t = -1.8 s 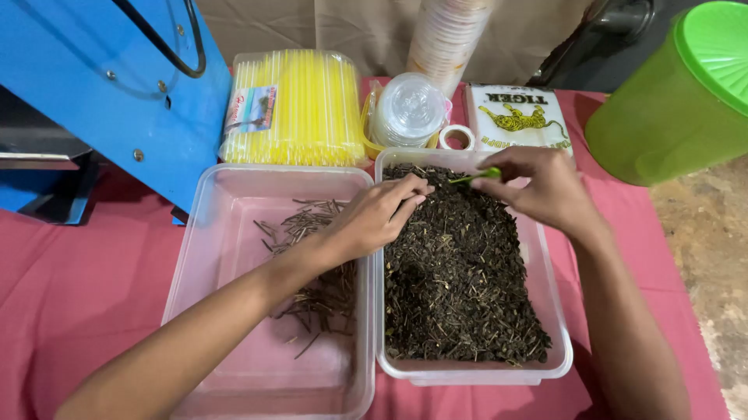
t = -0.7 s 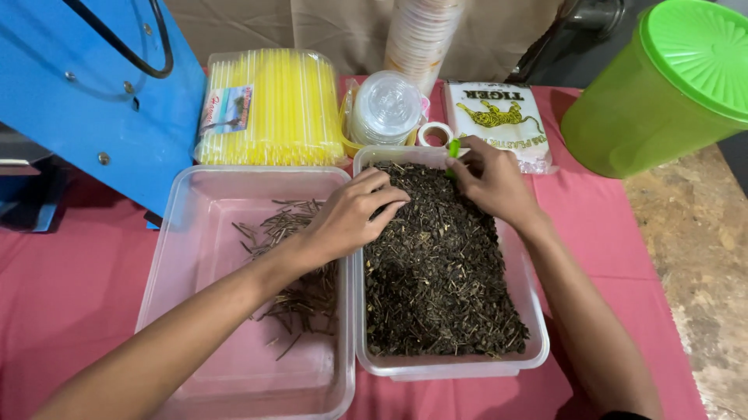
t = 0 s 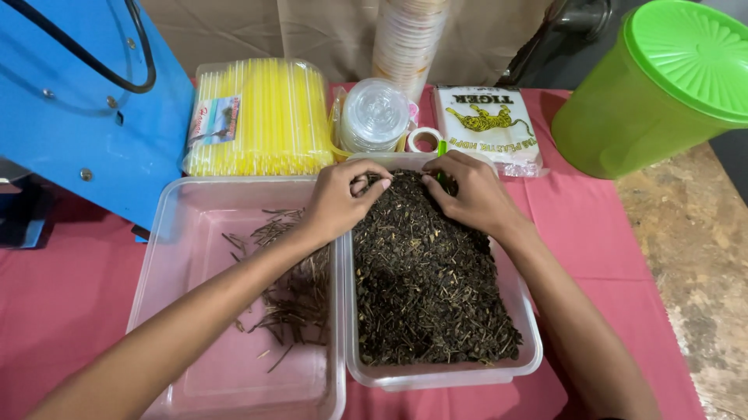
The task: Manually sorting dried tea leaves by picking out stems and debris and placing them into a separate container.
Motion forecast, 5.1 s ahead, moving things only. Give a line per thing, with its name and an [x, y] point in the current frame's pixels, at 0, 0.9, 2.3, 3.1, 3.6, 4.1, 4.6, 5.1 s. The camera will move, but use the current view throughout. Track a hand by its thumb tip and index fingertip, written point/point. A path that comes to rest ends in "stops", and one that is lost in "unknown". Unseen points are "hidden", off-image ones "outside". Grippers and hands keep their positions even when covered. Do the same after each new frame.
left hand: [382, 191]/[388, 184] [374, 161]/[380, 153] [375, 173]/[380, 158] [378, 183]/[384, 174] stops
right hand: [427, 182]/[424, 171] [392, 185]/[389, 172] [396, 186]/[385, 176] [392, 186]/[383, 178] stops

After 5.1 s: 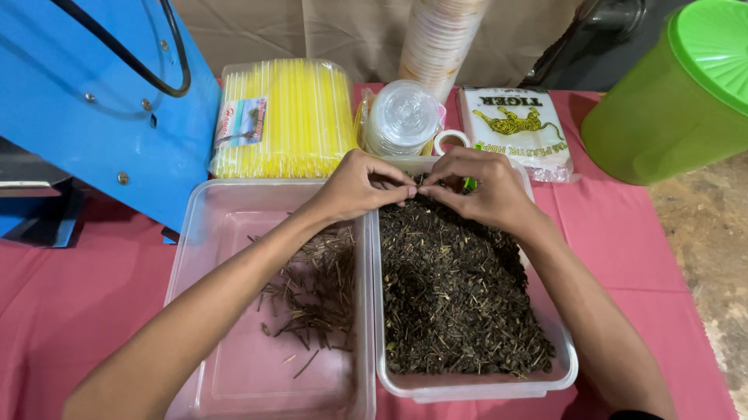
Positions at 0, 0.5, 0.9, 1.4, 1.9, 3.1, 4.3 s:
green plastic spoon: [470, 183] [470, 183] [470, 183] [470, 183] [470, 183] [465, 163] [481, 186]
right hand: [425, 192]/[423, 185] [425, 190]/[423, 184] [424, 191]/[418, 182] [420, 199]/[415, 187] [426, 194]/[420, 187] [456, 178]/[475, 185] [477, 165]/[491, 161]

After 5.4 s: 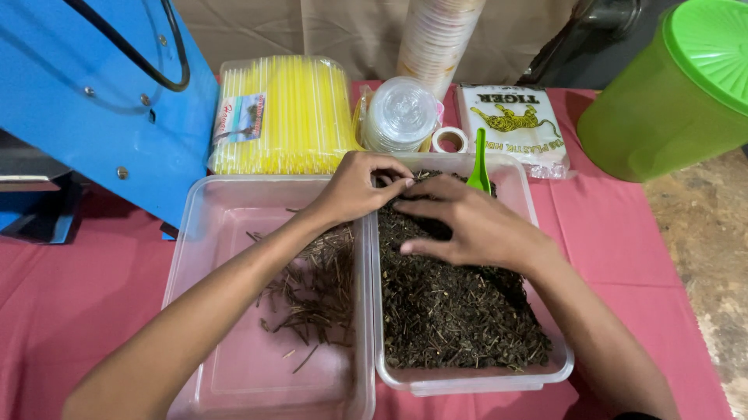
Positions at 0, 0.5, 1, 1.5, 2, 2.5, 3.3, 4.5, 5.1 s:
right hand: [401, 248]/[397, 212] [419, 220]/[418, 214] [452, 211]/[442, 208] [444, 191]/[433, 181] [437, 198]/[426, 192] [411, 250]/[418, 212] [431, 189]/[420, 181] stops

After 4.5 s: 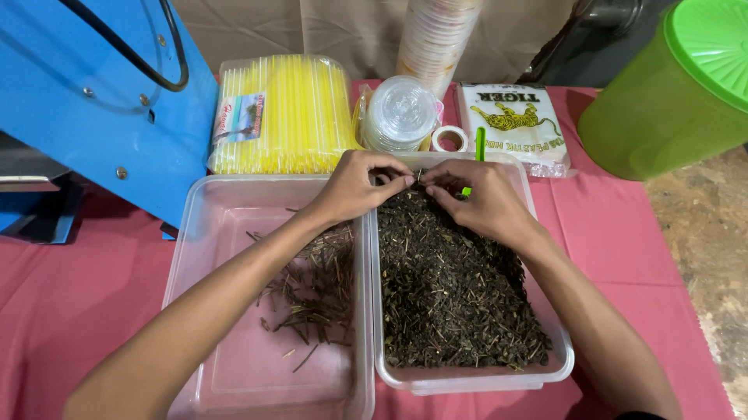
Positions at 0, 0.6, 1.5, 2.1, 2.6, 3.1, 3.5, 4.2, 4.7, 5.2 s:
left hand: [408, 181]/[413, 175] [406, 184]/[414, 177] [410, 195]/[414, 188] stops
right hand: [428, 193]/[422, 182] [427, 191]/[420, 181] [424, 196]/[421, 188] [422, 195]/[420, 191] [424, 196]/[420, 192] [423, 197]/[419, 195] [423, 188]/[422, 181] [439, 190]/[441, 185] [431, 203]/[438, 201] [430, 183]/[425, 174]

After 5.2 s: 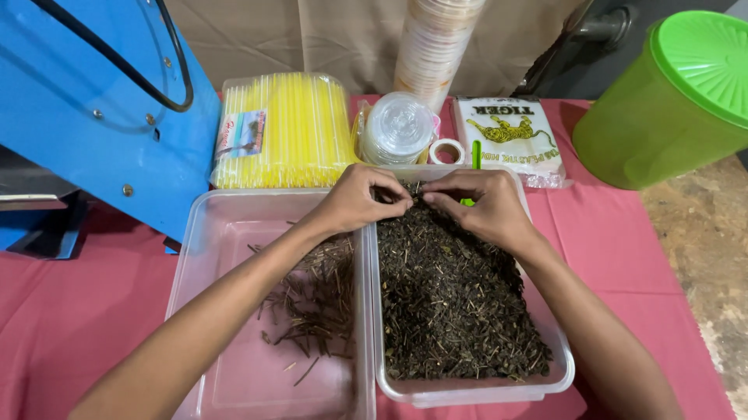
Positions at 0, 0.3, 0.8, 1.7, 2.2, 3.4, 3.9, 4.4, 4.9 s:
left hand: [406, 207]/[410, 201] [406, 213]/[409, 207] [409, 216]/[409, 209] [404, 199]/[411, 195] [405, 197]/[410, 191] [406, 203]/[411, 199] [411, 210]/[410, 205] [336, 264]/[347, 249] [378, 264]/[386, 258]
right hand: [427, 197]/[422, 188] [422, 208]/[417, 202] [423, 213]/[412, 207] [417, 218]/[414, 210] [419, 212]/[408, 205] [418, 205]/[410, 194] [417, 216]/[410, 211] [352, 259]/[336, 255] [400, 305]/[388, 262]

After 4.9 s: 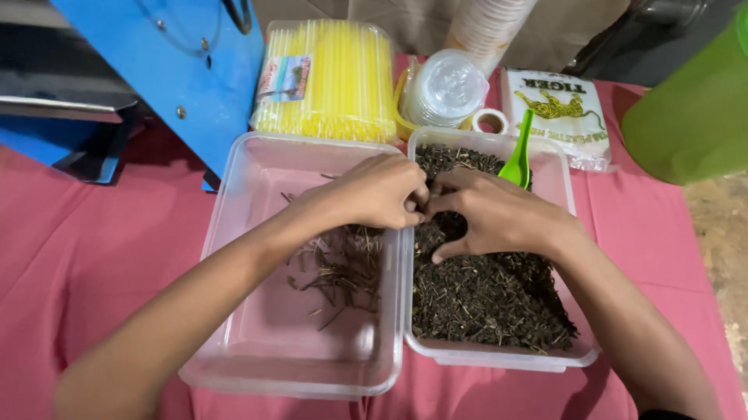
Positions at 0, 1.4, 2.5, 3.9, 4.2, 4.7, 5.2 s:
green plastic spoon: [519, 156] [519, 156] [519, 156] [544, 162] [533, 157] [536, 141] [539, 150]
left hand: [416, 221]/[424, 216] [445, 174]/[453, 169] [451, 170]/[461, 163] [452, 169]/[462, 164] [451, 169]/[461, 164] [451, 164]/[459, 158] [456, 166]/[463, 158]
right hand: [435, 262]/[426, 220] [481, 181]/[481, 168] [469, 192]/[463, 173] [555, 148]/[558, 140] [539, 141]/[549, 147] [514, 152]/[507, 146] [541, 161]/[535, 149]

